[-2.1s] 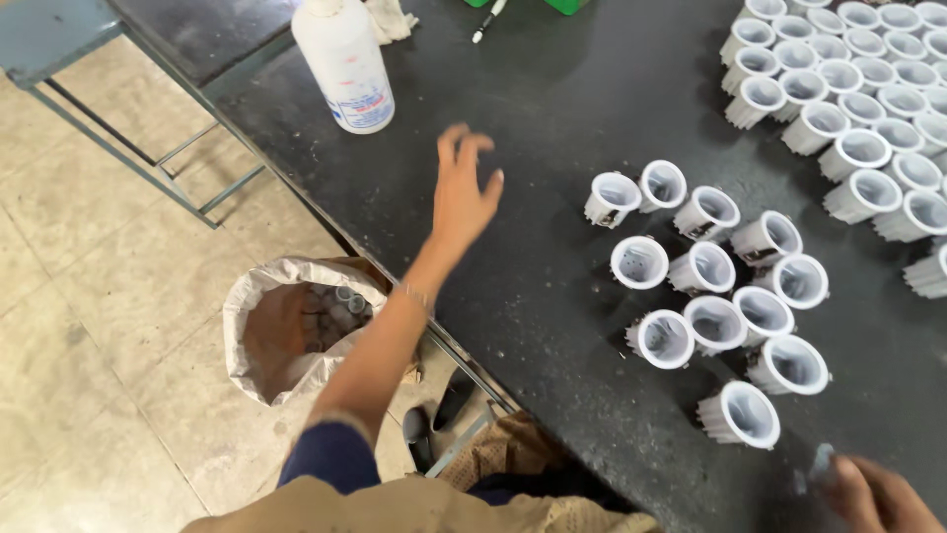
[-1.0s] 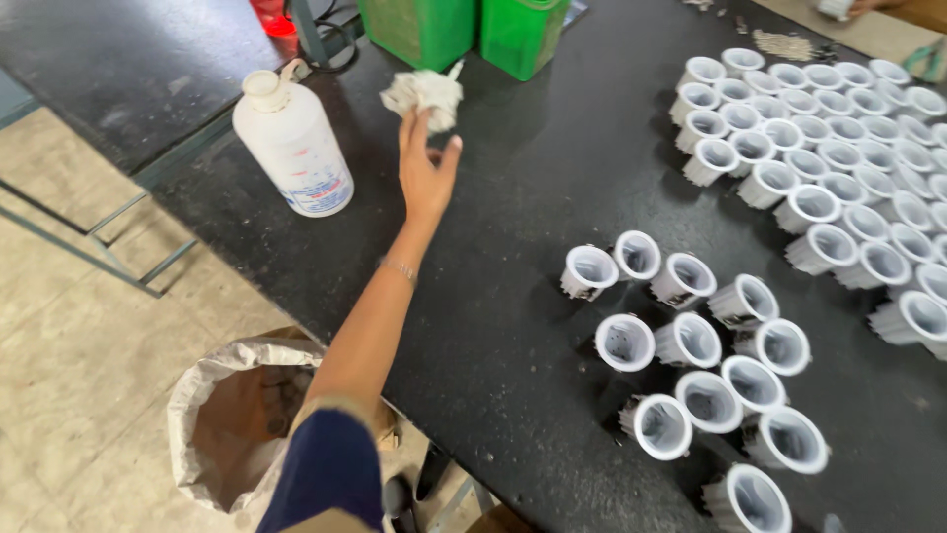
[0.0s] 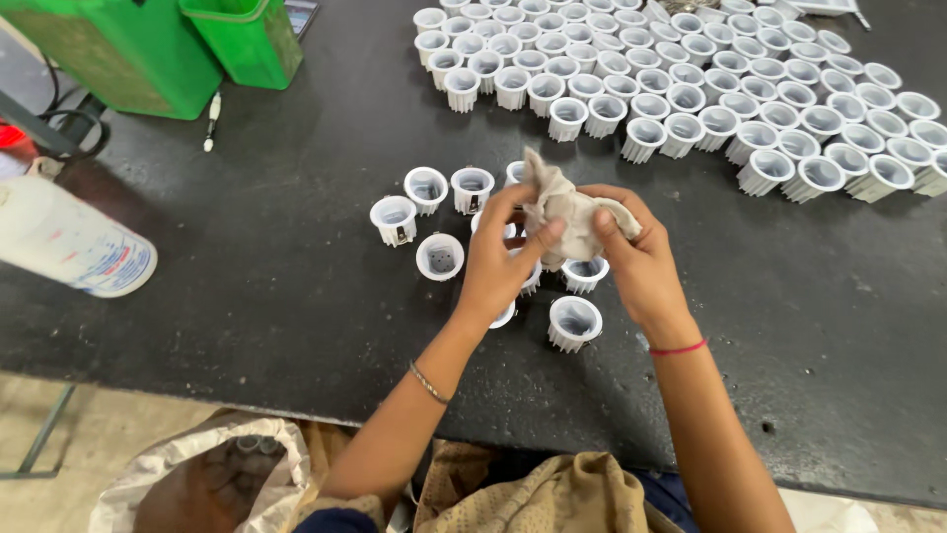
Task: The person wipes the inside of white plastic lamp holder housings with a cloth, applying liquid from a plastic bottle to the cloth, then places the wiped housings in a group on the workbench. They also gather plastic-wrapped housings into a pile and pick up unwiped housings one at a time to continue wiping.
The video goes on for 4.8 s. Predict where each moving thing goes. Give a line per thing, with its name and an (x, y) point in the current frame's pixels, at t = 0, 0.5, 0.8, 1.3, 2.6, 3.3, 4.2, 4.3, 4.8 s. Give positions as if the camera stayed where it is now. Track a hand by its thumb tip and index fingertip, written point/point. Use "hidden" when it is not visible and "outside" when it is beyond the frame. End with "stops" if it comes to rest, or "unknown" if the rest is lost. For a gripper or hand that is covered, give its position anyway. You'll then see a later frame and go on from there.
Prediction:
off-white cloth: (571, 215) (575, 258) (597, 245) (539, 255) (685, 240) (715, 334) (855, 332) (806, 346) (886, 354)
white plastic bottle: (71, 237) (71, 237) (71, 237) (71, 237) (559, 214) (803, 245) (938, 293) (922, 280) outside
left hand: (552, 233)/(531, 199) (535, 218)/(541, 218) (563, 237)/(554, 215) (549, 229)/(533, 203) (563, 247)/(612, 173) (795, 287)/(917, 262) (560, 269)/(561, 231) (568, 287)/(571, 239) (576, 294)/(579, 249)
right hand: (602, 210)/(586, 199) (620, 222)/(597, 229) (638, 218)/(620, 222) (566, 257)/(558, 214) (676, 250)/(688, 204) (742, 312)/(725, 284) (918, 326)/(911, 296) (860, 339)/(853, 311) outside

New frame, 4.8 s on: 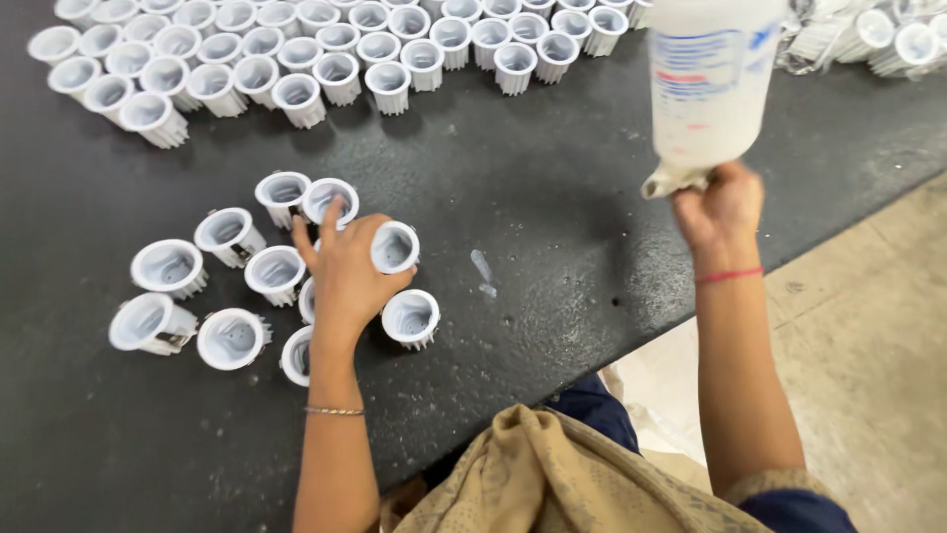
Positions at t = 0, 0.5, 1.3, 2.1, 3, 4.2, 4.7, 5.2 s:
off-white cloth: (675, 181) outside (448, 190) (440, 181) (456, 150) (403, 172) (388, 208) (381, 216)
white plastic bottle: (710, 77) (623, 94) (602, 97) stops
white plastic lamp holder housing: (392, 247) (353, 210) (356, 200) (425, 222) (388, 211) (377, 216) (310, 200) (339, 202)
left hand: (413, 273)/(390, 229) (383, 226)/(324, 175) (393, 219)/(342, 178) (452, 255)/(429, 202) (422, 236)/(386, 191) (397, 232)/(376, 182) (354, 219)/(300, 175) (372, 219)/(324, 173)
right hand: (717, 142)/(704, 115) (680, 24)/outside (474, 157)/(437, 156) (460, 173)/(432, 173) (468, 138)/(470, 133) (407, 188)/(398, 163) (424, 209)/(386, 193) (405, 228)/(377, 211)

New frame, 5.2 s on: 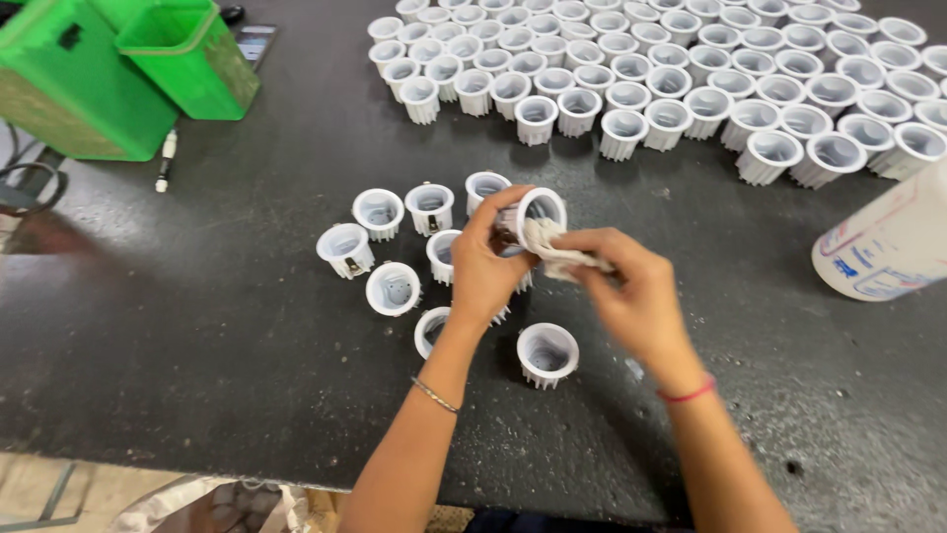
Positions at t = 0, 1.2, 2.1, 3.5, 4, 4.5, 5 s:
off-white cloth: (562, 250) (682, 244) (621, 211) (606, 230) (607, 225) (599, 229) (618, 223)
white plastic lamp holder housing: (534, 221) (695, 205) (711, 213) stops
white plastic lamp holder housing: (506, 257) (506, 257) (553, 245) (560, 274) (559, 251) (567, 258) (533, 225)
left hand: (550, 248)/(530, 191) (508, 229)/(483, 206) (562, 275)/(557, 207) (566, 316)/(577, 207) (563, 285)/(561, 195) (566, 287)/(565, 198) (541, 258)/(512, 164)
right hand: (579, 271)/(561, 244) (691, 243)/(696, 215) (629, 221)/(628, 195) (617, 227)/(609, 218) (620, 224)/(615, 202) (591, 240)/(596, 209) (620, 245)/(612, 208)

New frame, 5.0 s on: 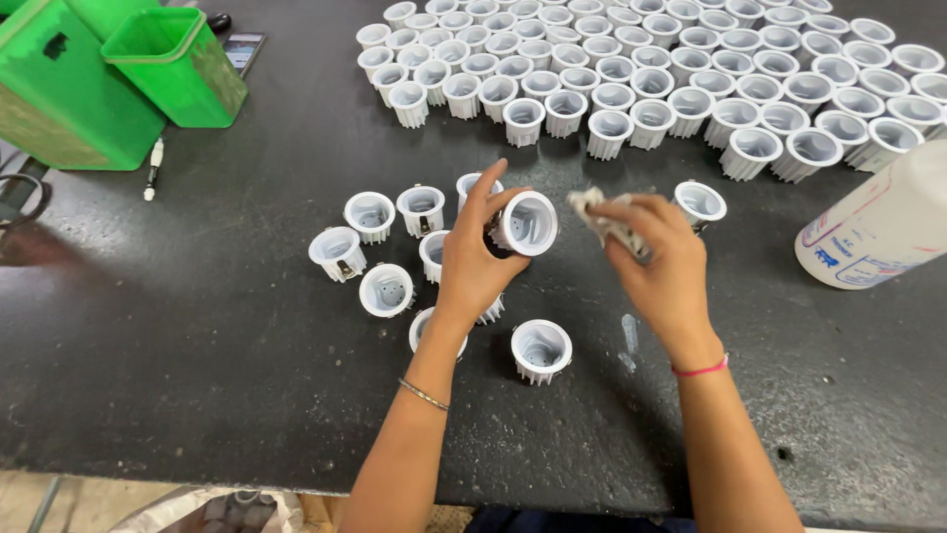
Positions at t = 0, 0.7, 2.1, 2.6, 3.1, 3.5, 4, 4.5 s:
off-white cloth: (607, 219) (561, 301) (620, 210) (605, 210) (573, 223) (570, 237) (541, 258) (550, 281)
white plastic lamp holder housing: (524, 224) (515, 213) (650, 203) stops
white plastic lamp holder housing: (542, 349) (542, 349) (531, 240) (523, 225) (552, 250) (515, 227) (522, 227) (526, 219)
left hand: (533, 256)/(501, 164) (531, 236)/(481, 157) (543, 240)/(518, 204) (550, 253)/(504, 179) (562, 276)/(541, 178) (527, 249)/(488, 152) (544, 253)/(499, 160) (534, 259)/(499, 161)
right hand: (609, 241)/(600, 204) (578, 314)/(548, 299) (628, 218)/(627, 197) (615, 215)/(612, 194) (574, 239)/(575, 210) (611, 248)/(570, 231) (581, 272)/(542, 254) (558, 292)/(544, 234)

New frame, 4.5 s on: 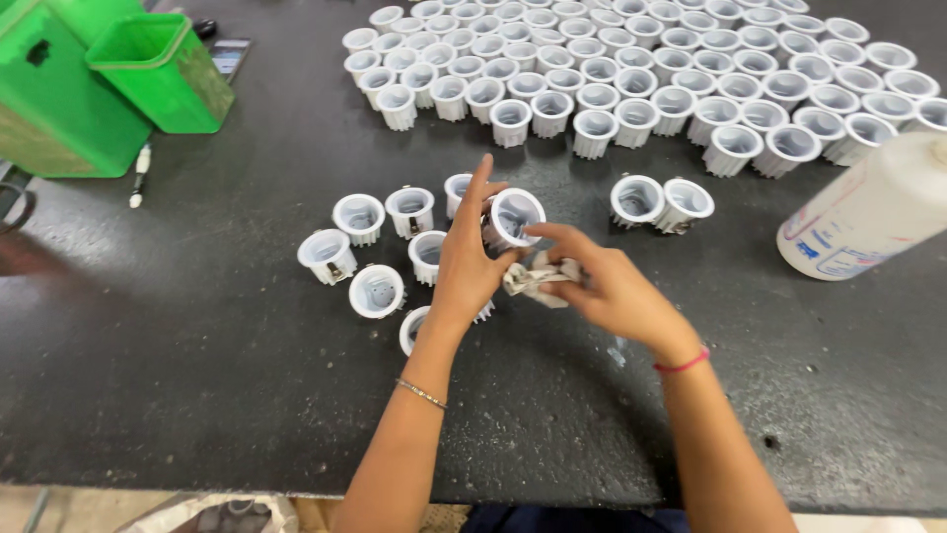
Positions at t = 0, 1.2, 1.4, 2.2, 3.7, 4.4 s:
off-white cloth: (539, 278) (762, 198) (716, 173) (556, 232) (537, 239) (552, 254)
white plastic lamp holder housing: (513, 218) (669, 240) stops
white plastic lamp holder housing: hidden (495, 219) (498, 221) (489, 182) (522, 237) (498, 213)
left hand: (523, 257)/(486, 161) (496, 249)/(485, 231) (498, 243)/(490, 231) (481, 200)/(479, 193) (544, 263)/(528, 203) (525, 240)/(494, 184)
right hand: (547, 289)/(531, 231) (761, 209)/(774, 179) (732, 189)/(736, 167) (571, 235)/(566, 181) (566, 264)/(540, 239) (578, 267)/(543, 247)

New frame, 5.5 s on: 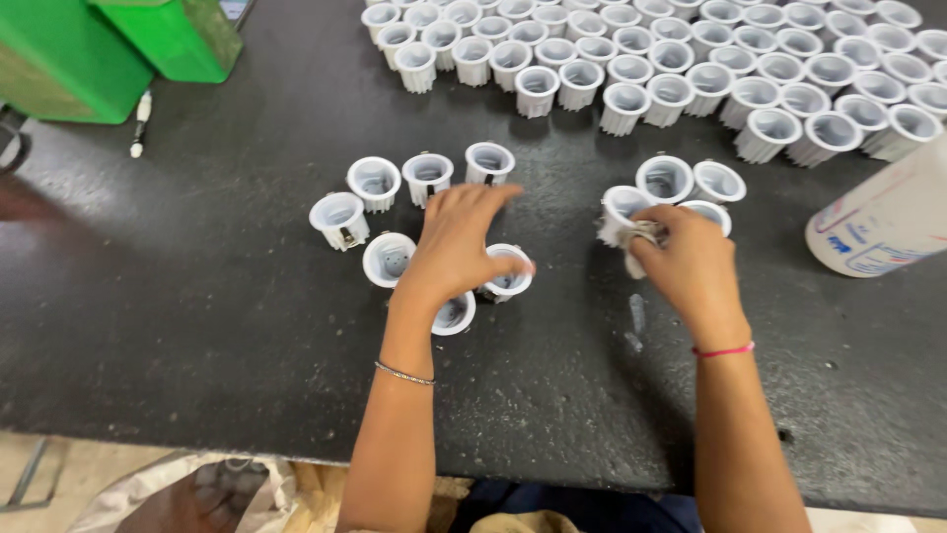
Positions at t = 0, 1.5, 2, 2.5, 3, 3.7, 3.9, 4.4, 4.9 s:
off-white cloth: (642, 244) (570, 236) (614, 210) (595, 242) (728, 165) (680, 172) (643, 195) (643, 199) (608, 215)
white plastic lamp holder housing: (506, 272) (553, 218) (582, 230) (554, 200) (641, 274) (645, 258) (645, 258) (645, 258) hidden
white plastic lamp holder housing: (451, 225) (451, 225) (451, 225) (451, 225) (451, 225) (451, 225) (459, 221) (544, 200) (600, 238)
left hand: (521, 272)/(515, 193) (579, 253)/(554, 152) (583, 265)/(573, 166) (562, 236)/(543, 146) (641, 304)/(647, 238) (495, 243)/(449, 187) (481, 245)/(450, 192) (553, 229)/(536, 159) (582, 257)/(582, 200)
right hand: (634, 243)/(639, 219) (605, 250)/(569, 234) (650, 230)/(613, 202) (607, 243)/(596, 212) (733, 175)/(755, 144) (682, 179)/(700, 151) (652, 205)/(661, 173) (656, 207)/(660, 176) (612, 237)/(610, 201)

